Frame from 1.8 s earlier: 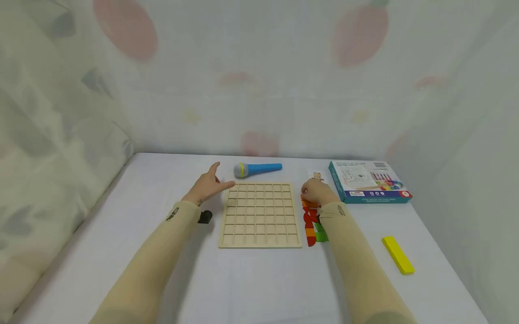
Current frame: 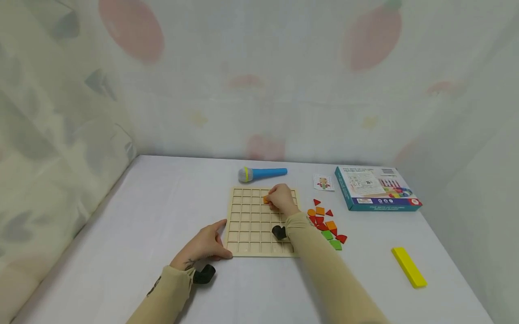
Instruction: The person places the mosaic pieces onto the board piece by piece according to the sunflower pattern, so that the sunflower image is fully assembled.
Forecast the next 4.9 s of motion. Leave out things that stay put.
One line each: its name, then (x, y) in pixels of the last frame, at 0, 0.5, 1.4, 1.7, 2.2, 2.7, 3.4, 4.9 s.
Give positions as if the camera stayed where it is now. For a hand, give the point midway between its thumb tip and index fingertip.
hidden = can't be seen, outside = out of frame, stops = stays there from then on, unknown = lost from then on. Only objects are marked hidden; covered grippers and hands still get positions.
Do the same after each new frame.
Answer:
red triangle tile: (316, 202) (316, 202) (300, 195) (294, 193) (256, 199) stops
red triangle tile: (329, 213) (329, 213) (329, 213) (329, 213) (329, 213) (329, 213) (329, 213) (284, 196)
right hand: (261, 197) (258, 199) (313, 203) (291, 196) (250, 198) (249, 199) (262, 189) (279, 193)

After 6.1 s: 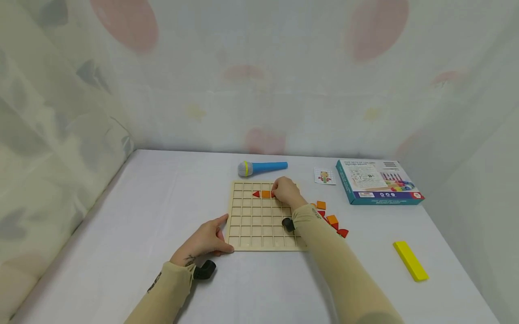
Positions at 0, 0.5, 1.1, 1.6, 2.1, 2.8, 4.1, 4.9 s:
orange round tile: (312, 207) (312, 207) (312, 207) (281, 199) (265, 202) stops
orange square tile: (321, 205) (321, 205) (321, 205) (321, 205) (321, 205) hidden (259, 199) (255, 202)
right hand: (267, 193) (300, 186) (306, 208) (275, 200) (261, 201) (294, 186) (257, 198) (249, 200)

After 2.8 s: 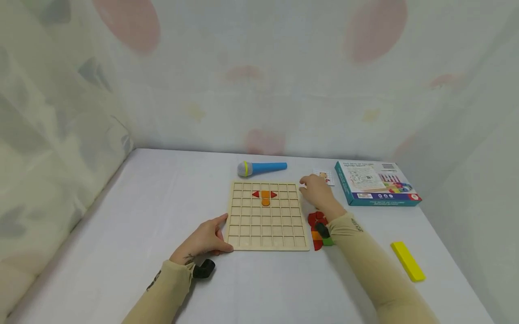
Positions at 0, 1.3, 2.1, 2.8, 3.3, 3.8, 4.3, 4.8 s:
orange square tile: (331, 220) (331, 220) (331, 220) (331, 220) (330, 220) (317, 207) (277, 202) (275, 203)
right hand: (294, 187) (257, 198) (249, 200) (298, 201) (324, 223) (311, 211) (272, 202) (269, 202)

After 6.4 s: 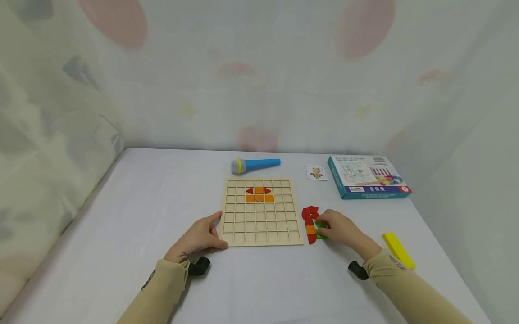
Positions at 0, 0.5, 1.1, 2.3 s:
orange square tile: (311, 229) (310, 230) (313, 234) (260, 208)
right hand: (311, 230) (307, 234) (307, 239) (253, 207)

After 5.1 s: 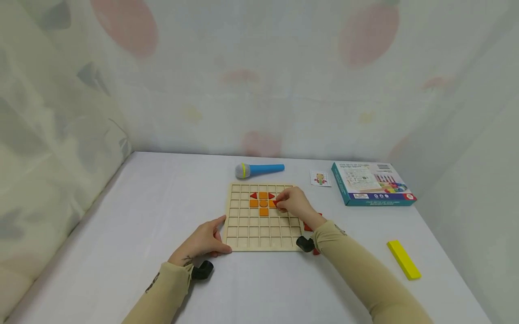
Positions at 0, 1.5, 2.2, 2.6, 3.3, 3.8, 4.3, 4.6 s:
red triangle tile: hidden hidden (313, 215) (312, 216) (264, 200) (254, 212) stops
right hand: (271, 204) (284, 193) (306, 218) (305, 220) (259, 201) (248, 213) (246, 214) (248, 206)

